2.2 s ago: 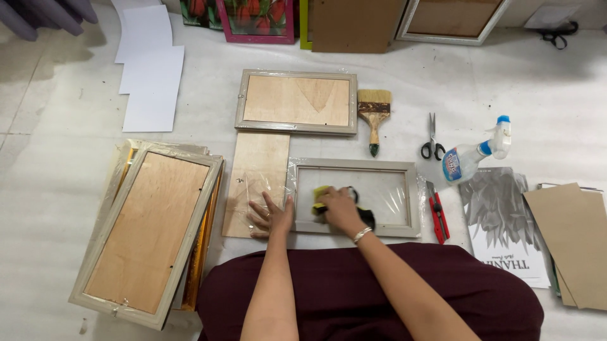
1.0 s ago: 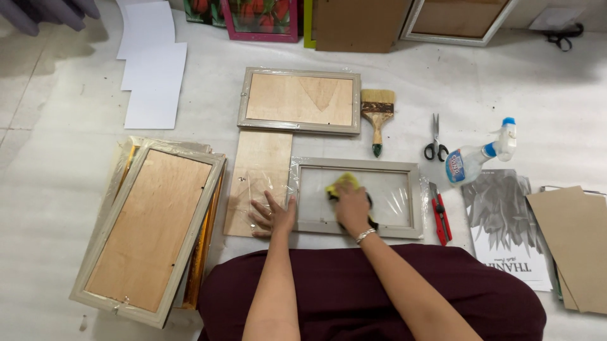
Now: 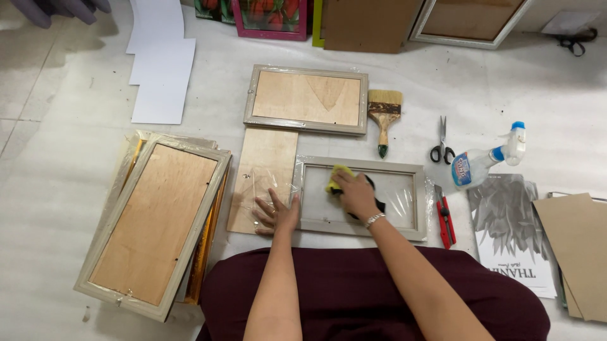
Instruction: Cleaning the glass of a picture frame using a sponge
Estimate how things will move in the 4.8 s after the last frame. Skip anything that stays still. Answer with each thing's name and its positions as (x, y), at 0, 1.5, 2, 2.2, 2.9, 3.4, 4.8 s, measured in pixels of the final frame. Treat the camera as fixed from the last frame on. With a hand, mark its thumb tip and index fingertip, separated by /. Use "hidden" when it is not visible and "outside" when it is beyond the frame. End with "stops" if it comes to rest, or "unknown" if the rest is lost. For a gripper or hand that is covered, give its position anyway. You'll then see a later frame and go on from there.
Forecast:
yellow and black cleaning sponge: (344, 184) (320, 214) (337, 181) (332, 212) (355, 215) (372, 183) (390, 222)
right hand: (346, 195)/(335, 178) (327, 223)/(311, 219) (340, 193)/(325, 181) (339, 221)/(325, 218) (364, 222)/(347, 223) (378, 189)/(363, 177) (393, 217)/(385, 205)

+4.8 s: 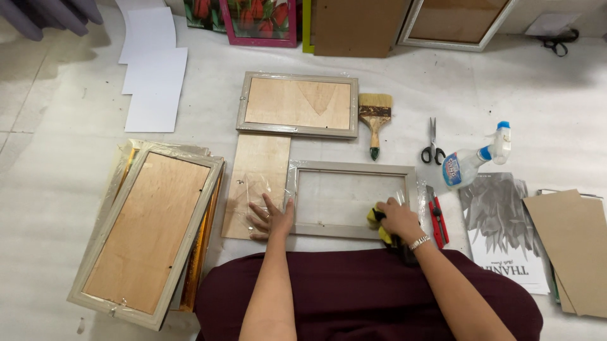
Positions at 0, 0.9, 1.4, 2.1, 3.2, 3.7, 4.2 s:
yellow and black cleaning sponge: (384, 224) (390, 230) (388, 193) (391, 220) (395, 233) (390, 194) (388, 240)
right hand: (386, 219)/(379, 208) (394, 226)/(389, 216) (390, 191)/(395, 178) (392, 217)/(396, 205) (398, 226)/(403, 217) (391, 188)/(396, 175) (392, 238)/(389, 224)

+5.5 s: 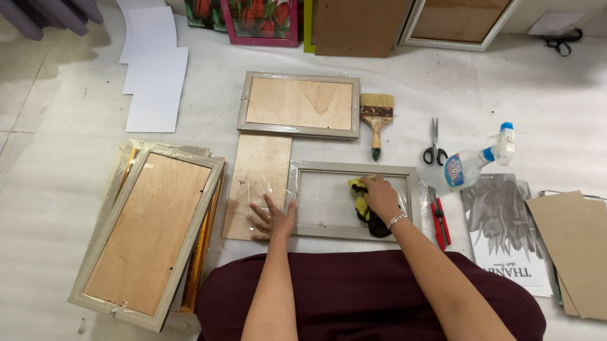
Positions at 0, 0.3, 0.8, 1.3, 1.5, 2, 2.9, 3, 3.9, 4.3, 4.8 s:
yellow and black cleaning sponge: (365, 201) (358, 203) (349, 213) (341, 211) (337, 232) (337, 192) (324, 198) (317, 212) (308, 213) (310, 203) (310, 207)
right hand: (367, 194)/(363, 181) (360, 198)/(356, 185) (353, 208)/(345, 195) (344, 213)/(337, 200) (342, 229)/(331, 220) (341, 189)/(335, 175) (328, 200)/(320, 187) (324, 214)/(315, 202) (314, 214)/(303, 210) (313, 198)/(305, 201) (319, 209)/(304, 204)

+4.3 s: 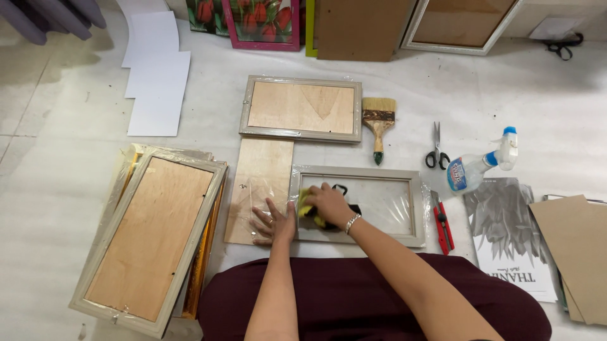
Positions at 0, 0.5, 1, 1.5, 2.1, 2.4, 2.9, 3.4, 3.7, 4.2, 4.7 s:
yellow and black cleaning sponge: (314, 207) (313, 211) (347, 192) (358, 231) (369, 200) (372, 235) (379, 199) (386, 235) (388, 201) (393, 243) (392, 201)
right hand: (317, 202)/(309, 205) (323, 212)/(308, 208) (352, 192)/(341, 179) (366, 231)/(353, 224) (373, 200)/(363, 185) (380, 233)/(368, 224) (383, 194)/(378, 181) (394, 229)/(382, 218) (395, 194)/(390, 180) (399, 236)/(391, 223) (401, 191)/(398, 178)

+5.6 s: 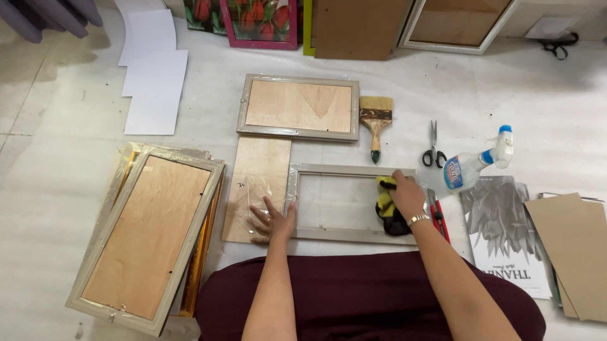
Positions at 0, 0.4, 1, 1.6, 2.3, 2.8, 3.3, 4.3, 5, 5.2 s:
yellow and black cleaning sponge: (387, 200) (379, 211) (372, 204) (350, 237) (353, 199) (353, 212) (337, 220) (319, 232) (314, 211) (313, 223)
left hand: (291, 201)/(264, 198) (292, 201)/(264, 199) (293, 202)/(265, 198) (293, 202)/(265, 198) (293, 203)/(264, 198) (288, 210)/(269, 201) (283, 208)/(270, 201) (274, 202)/(273, 195) (277, 202)/(278, 198) (279, 204)/(278, 201)
right hand: (392, 191)/(395, 177) (369, 227)/(375, 203) (372, 204)/(369, 190) (351, 238)/(347, 224) (355, 202)/(355, 187) (354, 212)/(351, 197) (336, 225)/(333, 210) (323, 236)/(320, 226) (319, 216)/(313, 207) (319, 229)/(311, 223)

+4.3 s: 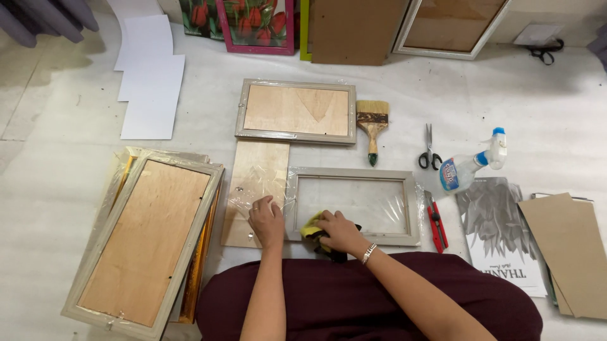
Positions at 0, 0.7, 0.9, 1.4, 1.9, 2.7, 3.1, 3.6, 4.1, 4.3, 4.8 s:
yellow and black cleaning sponge: (320, 234) (314, 213) (313, 226) (309, 186) (307, 228) (323, 222) (348, 190) (359, 232) (367, 204) (372, 239) (383, 191)
left hand: (274, 205)/(273, 198) (277, 205)/(278, 202) (279, 207)/(278, 204) (285, 214)/(281, 209) (280, 213)/(280, 209) (286, 212)/(282, 208) stops
right hand: (323, 238)/(321, 228) (319, 219)/(313, 210) (320, 232)/(311, 226) (314, 187)/(303, 177) (319, 237)/(306, 232) (328, 227)/(320, 217) (351, 193)/(347, 179) (365, 236)/(356, 225) (369, 205)/(365, 191) (374, 239)/(368, 226) (384, 185)/(386, 172)

